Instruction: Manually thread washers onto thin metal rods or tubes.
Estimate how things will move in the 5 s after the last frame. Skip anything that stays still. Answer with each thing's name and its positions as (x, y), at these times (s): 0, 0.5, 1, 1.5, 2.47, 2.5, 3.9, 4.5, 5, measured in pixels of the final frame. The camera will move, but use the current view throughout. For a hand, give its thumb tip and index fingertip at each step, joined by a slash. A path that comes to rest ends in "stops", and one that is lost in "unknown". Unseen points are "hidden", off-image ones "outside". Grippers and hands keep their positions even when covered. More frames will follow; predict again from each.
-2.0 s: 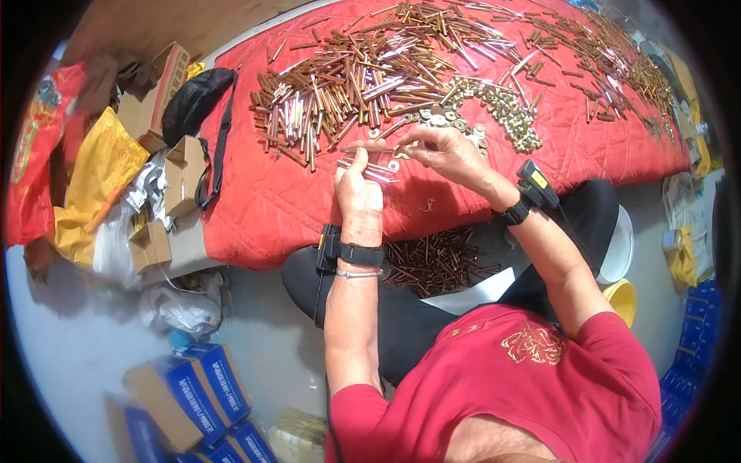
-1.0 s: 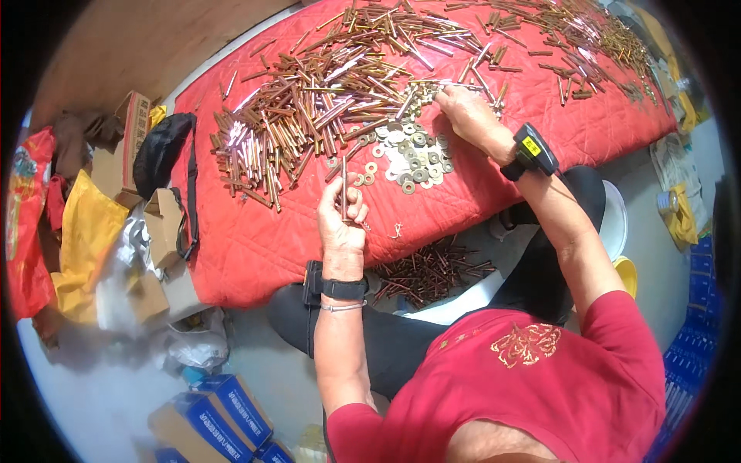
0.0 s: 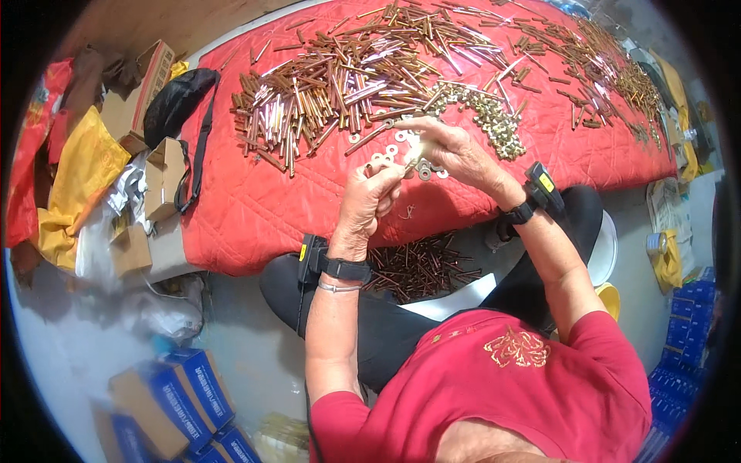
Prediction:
copper-colored threaded rod: (399, 177) (393, 161) (398, 176) (413, 173) (409, 170) (409, 169) (420, 177) (417, 172) (417, 171)
small brass nut: hidden (409, 132) (419, 144) (429, 158) (427, 150) (426, 149) hidden hidden hidden
left hand: (397, 169)/(407, 174) (388, 156)/(392, 161) (394, 168)/(406, 173) (401, 172)/(412, 178) (396, 169)/(411, 175) (396, 168)/(411, 174) (414, 176)/(418, 184) (405, 173)/(415, 179) (406, 171)/(409, 178)
right hand: (420, 148)/(402, 129) (416, 132)/(412, 132) (438, 147)/(425, 141) (437, 157)/(430, 152) (432, 154)/(422, 145) (432, 153)/(422, 145) (436, 157)/(420, 141) (430, 147)/(415, 126) (427, 149)/(416, 130)

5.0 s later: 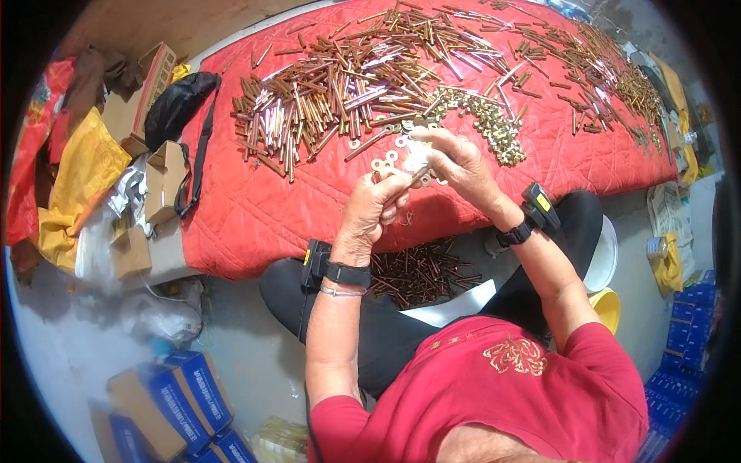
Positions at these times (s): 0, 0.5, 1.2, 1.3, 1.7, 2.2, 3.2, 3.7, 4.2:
copper-colored threaded rod: (416, 177) (416, 178) (407, 186) (405, 181) (426, 196) hidden hidden hidden hidden
copper-colored threaded rod: hidden hidden hidden hidden hidden hidden (390, 165) (403, 151) (363, 172)
bunch of shiny metal tubes: hidden hidden hidden hidden hidden (367, 186) (344, 183) (350, 191) hidden
left hand: (404, 178)/(408, 184) (401, 178)/(411, 185) (398, 181)/(406, 187) (394, 180)/(403, 185) (417, 195)/(417, 200) (360, 159)/(372, 158) (337, 166)/(334, 161) (335, 164)/(335, 159) (350, 166)/(359, 161)
right hand: (426, 156)/(415, 136) (424, 158)/(415, 136) (412, 160)/(401, 148) (415, 155)/(404, 142) (421, 174)/(409, 172) (446, 49)/(451, 47) (400, 165)/(397, 161) (407, 155)/(407, 154) (393, 151)/(386, 150)

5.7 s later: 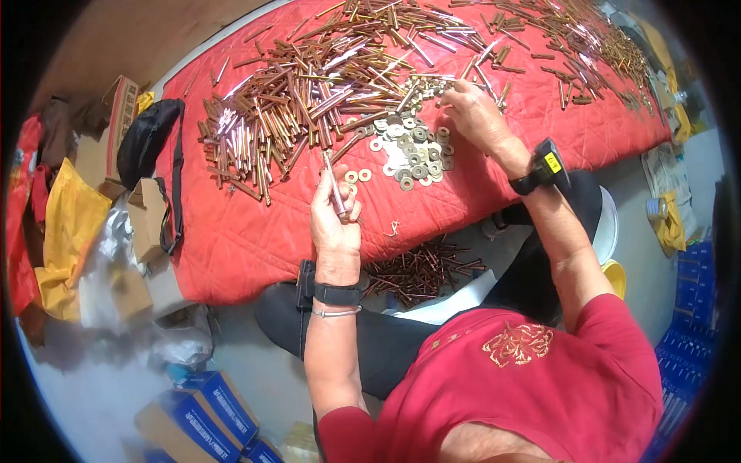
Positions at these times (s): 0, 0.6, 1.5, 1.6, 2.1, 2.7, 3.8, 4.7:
copper-colored threaded rod: (335, 185) (372, 177) (375, 181) (375, 181) (378, 181) (375, 181) (383, 187) hidden
left hand: (321, 174)/(341, 168) (363, 182)/(369, 174) (367, 183)/(370, 185) (367, 183)/(370, 185) (370, 182)/(373, 184) (370, 181)/(374, 181) (375, 185)/(374, 186) (344, 159)/(337, 145)
right hand: (448, 110)/(447, 103) (390, 154)/(384, 148) (386, 156)/(371, 146) (385, 157)/(367, 143) (385, 156)/(368, 133) (383, 159)/(371, 137) (386, 159)/(377, 152) (403, 60)/(400, 55)

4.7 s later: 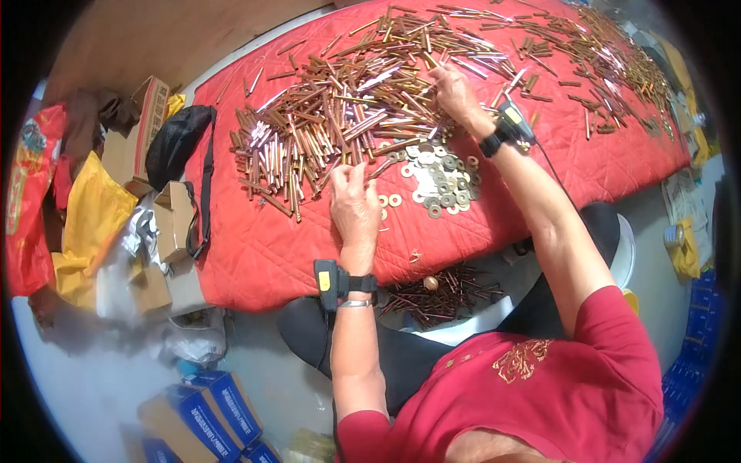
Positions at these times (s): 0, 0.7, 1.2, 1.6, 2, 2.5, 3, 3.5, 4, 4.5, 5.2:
copper-colored threaded rod: (433, 63) (433, 118) (417, 174) (411, 187) (391, 192) (364, 199) (369, 195) (372, 213) (357, 201) (371, 205) (397, 212)
bunch of shiny metal tubes: hidden (367, 207) (351, 214) (353, 218) (349, 216) (352, 215) (363, 214) hidden hidden hidden hidden
flat metal washer: hidden hidden hidden hidden hidden (390, 196) (382, 218) (375, 238) (372, 219) hidden hidden
small brass nut: hidden hidden hidden hidden hidden hidden hidden hidden (402, 173) (405, 179) (409, 188)
left hand: (373, 182)/(367, 168) (377, 197)/(369, 194) (341, 197)/(351, 198) (336, 195)/(351, 194) (337, 192)/(347, 190) (344, 193)/(347, 188) (363, 192)/(365, 189) (362, 196)/(374, 191) (340, 193)/(350, 186) (358, 193)/(372, 179) (390, 206)/(395, 215)
right hand: (433, 84)/(430, 78) (430, 129)/(428, 123) (418, 177)/(415, 168) (411, 191)/(407, 190) (401, 182)/(396, 175) (401, 198)/(398, 194) (383, 181)/(381, 175) (469, 123)/(468, 121) (416, 175)/(417, 169) (352, 193)/(356, 185) (419, 186)/(413, 179)

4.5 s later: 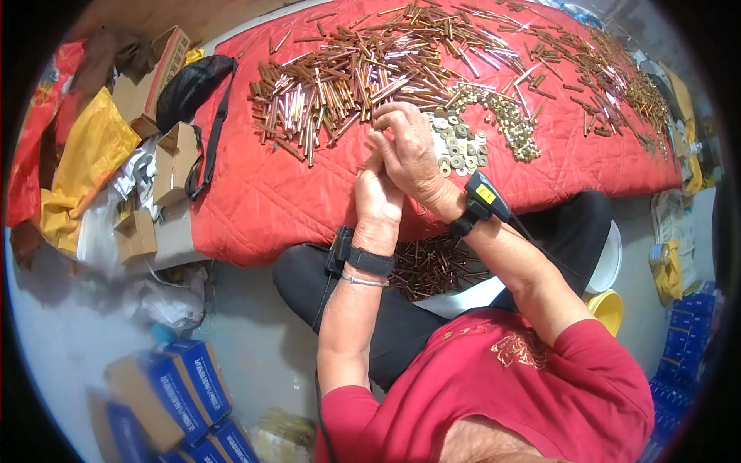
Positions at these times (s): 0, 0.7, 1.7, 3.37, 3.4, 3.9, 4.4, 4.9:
copper-colored threaded rod: (387, 157) (415, 160) (431, 156) (428, 157) (428, 157) (426, 159) (427, 161) (430, 166)
small brass nut: (424, 134) (430, 139) (448, 141) hidden hidden hidden hidden hidden
left hand: (375, 146)/(389, 135) (409, 154)/(413, 163) (415, 156)/(431, 167) (421, 160)/(421, 171) stops
right hand: (376, 136)/(382, 127) (439, 139)/(434, 131) (451, 147)/(445, 140) (443, 140)/(433, 119) (443, 138)/(433, 117) (442, 137)/(433, 115) (439, 143)/(430, 123) (439, 145)/(429, 139)

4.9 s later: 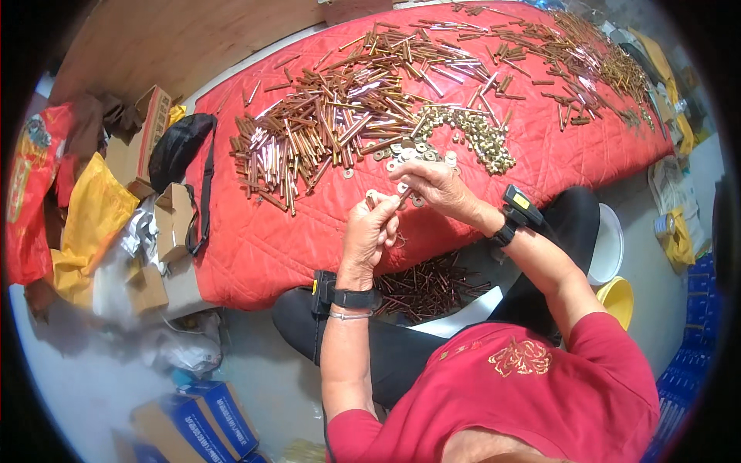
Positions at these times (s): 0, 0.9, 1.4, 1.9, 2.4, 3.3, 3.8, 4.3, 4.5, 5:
copper-colored threaded rod: hidden (404, 89) (416, 95) (356, 168) (379, 186) (367, 192) (365, 185) (337, 207) (356, 205) (374, 204)
bunch of shiny metal tubes: hidden hidden (371, 166) (323, 203) (336, 210) (344, 211) (349, 211) hidden hidden hidden
flat metal washer: hidden hidden hidden hidden hidden (379, 177) (361, 207) (347, 232) (361, 232) (375, 232)
left hand: (393, 197)/(395, 207) (389, 145)/(386, 137) (366, 165)/(367, 161) (302, 187)/(313, 187) (317, 194)/(325, 193) (354, 198)/(366, 199) (346, 182)/(352, 181) (327, 195)/(345, 191) (344, 191)/(363, 188) (364, 190)/(384, 191)
right hand: (406, 178)/(396, 174) (409, 101)/(412, 101) (428, 115)/(428, 111) (367, 177)/(362, 169) (385, 189)/(386, 186) (393, 179)/(382, 173) (381, 172)/(380, 168) (428, 134)/(420, 128) (457, 129)/(451, 124) (456, 140)/(453, 137)

